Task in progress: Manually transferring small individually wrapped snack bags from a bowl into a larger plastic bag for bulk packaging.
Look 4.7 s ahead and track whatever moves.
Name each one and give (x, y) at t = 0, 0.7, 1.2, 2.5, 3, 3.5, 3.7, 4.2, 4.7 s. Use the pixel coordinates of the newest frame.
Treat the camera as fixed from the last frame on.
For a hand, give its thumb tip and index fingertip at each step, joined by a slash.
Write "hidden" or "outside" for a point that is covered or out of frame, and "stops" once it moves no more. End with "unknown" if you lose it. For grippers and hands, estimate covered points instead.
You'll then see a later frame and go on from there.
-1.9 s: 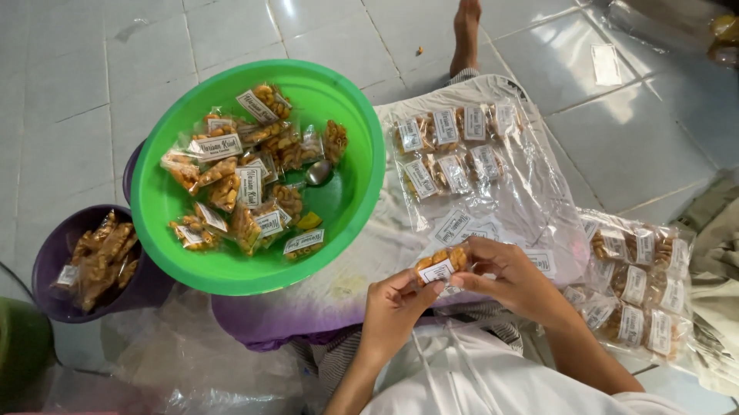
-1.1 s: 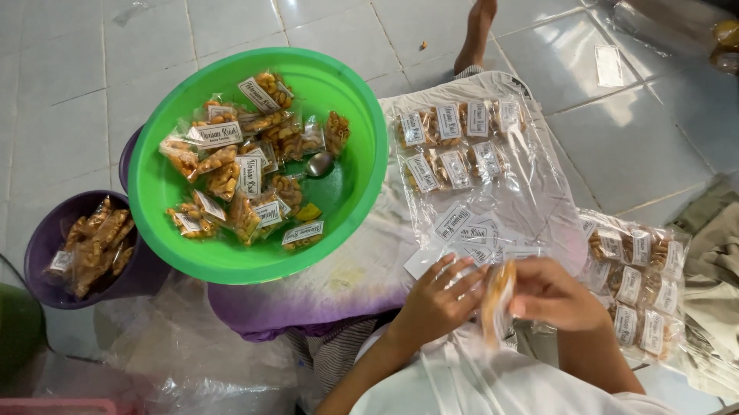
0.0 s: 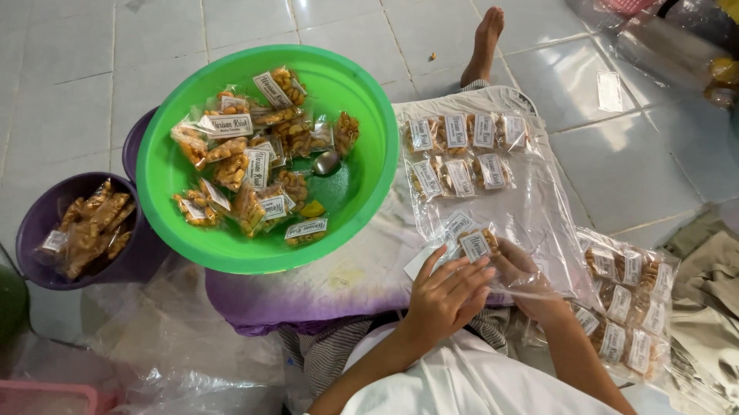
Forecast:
small labelled snack packet: (476, 244) (489, 223) (506, 206) (515, 176) (517, 169) (493, 170) stops
small labelled snack packet: (346, 133) (346, 133) (346, 133) (346, 133) (346, 133) (346, 133) (346, 133) (346, 133) (336, 107)
large clear plastic bag: (491, 202) (489, 198) (482, 202) (483, 204) (481, 206) (470, 202) stops
left hand: (485, 289)/(489, 269) (479, 293)/(485, 275) (479, 297)/(486, 277) (479, 303)/(491, 284) (484, 310)/(491, 284) (389, 197)/(390, 172) (313, 147)/(311, 127) (333, 147)/(332, 137) (335, 122)/(326, 117)
right hand: (494, 259)/(484, 241) (504, 238)/(510, 218) (506, 247)/(518, 214) (506, 235)/(510, 206) (489, 227)/(501, 193) (605, 344)/(579, 343) (632, 326)/(590, 300) (587, 301)/(557, 287) (585, 295)/(558, 282)

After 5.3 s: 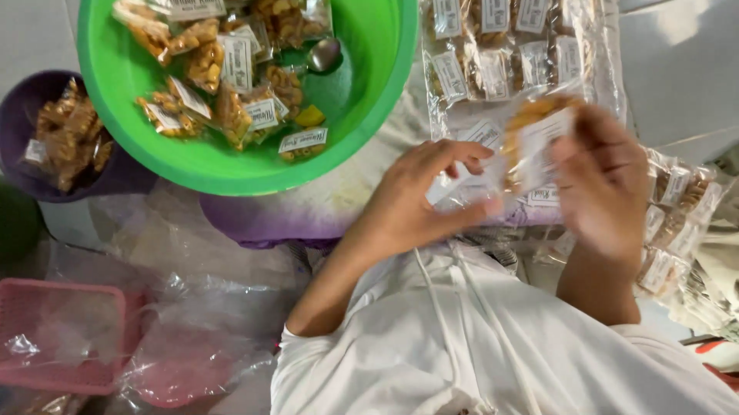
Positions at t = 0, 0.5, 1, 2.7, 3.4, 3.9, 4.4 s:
small labelled snack packet: (540, 141) (530, 299) (527, 209) (525, 128) (466, 119) (457, 117) (457, 117)
large clear plastic bag: (520, 98) (508, 109) (519, 109) (522, 112) (521, 113) (512, 101) (503, 109)
left hand: (489, 218)/(489, 167) (487, 190)/(490, 178) (477, 202)/(493, 170) (467, 199)/(474, 153) (330, 50)/(320, 45) unknown
right hand: (560, 156)/(550, 100) (538, 276)/(512, 295) (550, 212)/(530, 195) (541, 156)/(574, 101) (473, 150)/(480, 105) (503, 233)/(478, 187) (580, 296)/(530, 272)

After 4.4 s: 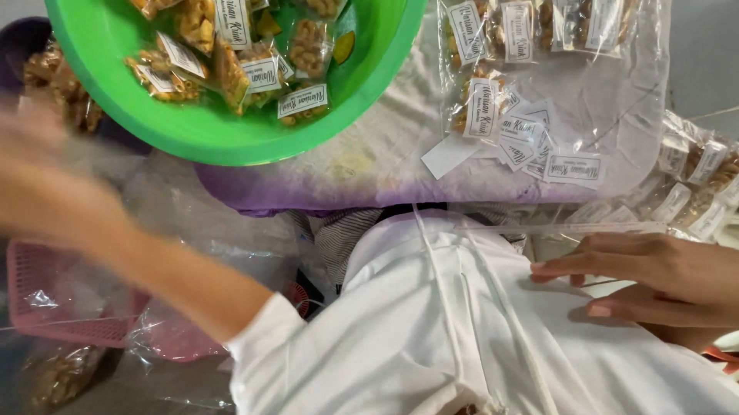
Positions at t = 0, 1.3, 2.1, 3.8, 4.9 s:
small labelled snack packet: (309, 47) (309, 47) (309, 47) outside (475, 166)
right hand: (595, 305)/(542, 275) (589, 254)/(549, 206) (586, 240)/(548, 188) (607, 209)/(574, 162) (495, 184)/(490, 155)

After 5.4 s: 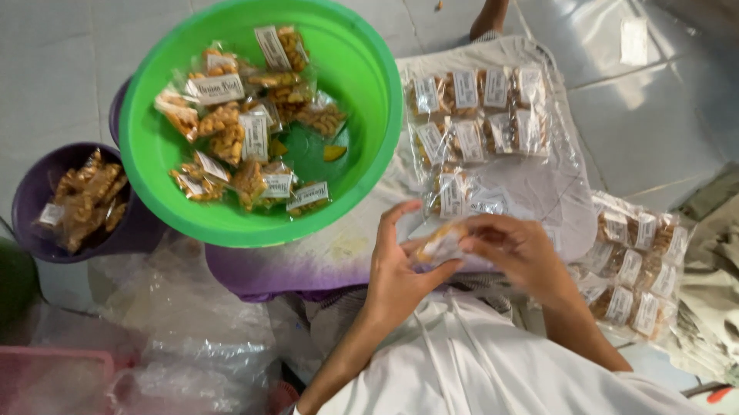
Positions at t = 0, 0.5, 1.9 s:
small labelled snack packet: (440, 242) (535, 223) (494, 203)
large clear plastic bag: (491, 167) (488, 194) (488, 216)
left hand: (462, 265)/(417, 201) (470, 276)/(484, 252) (474, 293)/(486, 275)
right hand: (467, 245)/(460, 233) (556, 235)/(577, 187) (505, 195)/(521, 179)

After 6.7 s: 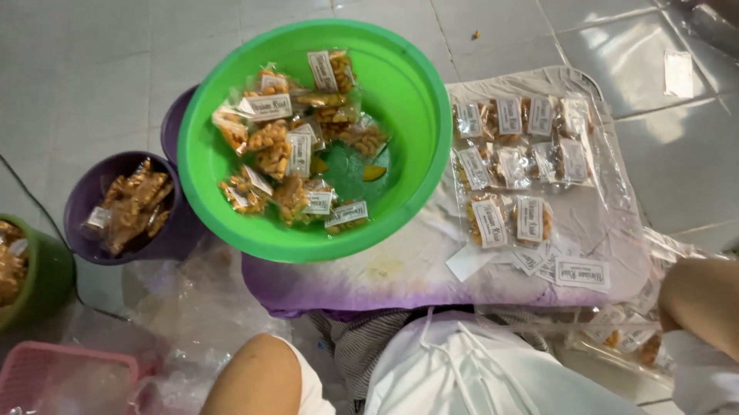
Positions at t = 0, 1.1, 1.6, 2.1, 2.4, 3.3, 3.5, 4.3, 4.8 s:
small labelled snack packet: (290, 197) (290, 197) (290, 197) (292, 171) (294, 151) (562, 231) (585, 303) (523, 238) (539, 207)
large clear plastic bag: (533, 198) (533, 198) (533, 198) (533, 198) (533, 198) (533, 198) (515, 188) (529, 195) (518, 201)

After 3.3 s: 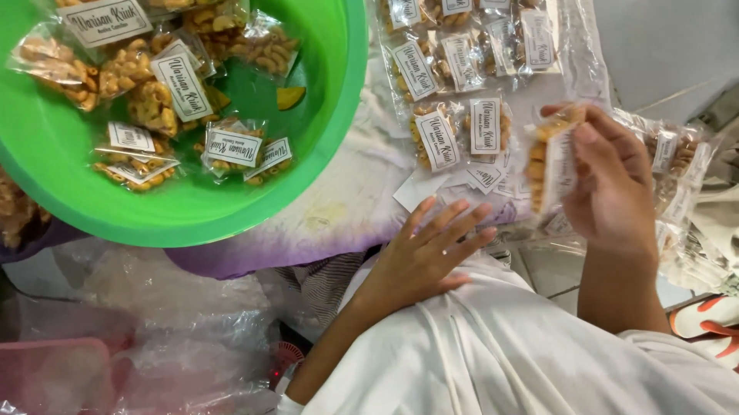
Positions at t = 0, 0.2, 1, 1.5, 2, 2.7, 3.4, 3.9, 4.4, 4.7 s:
small labelled snack packet: (486, 126) (486, 126) (486, 126) (486, 126) (486, 126) (479, 111) (476, 109) (468, 113) (470, 120) (470, 120)
small labelled snack packet: (553, 161) (576, 250) (504, 162) (524, 114) (531, 106) stops
large clear plastic bag: (491, 104) (491, 106) (511, 114) (497, 118) (496, 118) (495, 121) stops
left hand: (469, 280)/(491, 227) (473, 242)/(484, 223) (486, 237)/(503, 214) (479, 244)/(495, 221) (480, 242)/(492, 221) (478, 247)/(499, 221) (474, 244)/(499, 219) (472, 244)/(496, 217) (478, 266)/(498, 220) (481, 258)/(496, 224)
right hand: (586, 133)/(557, 109) (587, 220)/(569, 207) (533, 197)/(525, 163) (543, 117)/(548, 77) (502, 125)/(534, 84) (454, 169)/(466, 118) (466, 155)/(466, 111) (464, 158)/(457, 129) (482, 168)/(514, 116) (502, 141)/(534, 95)

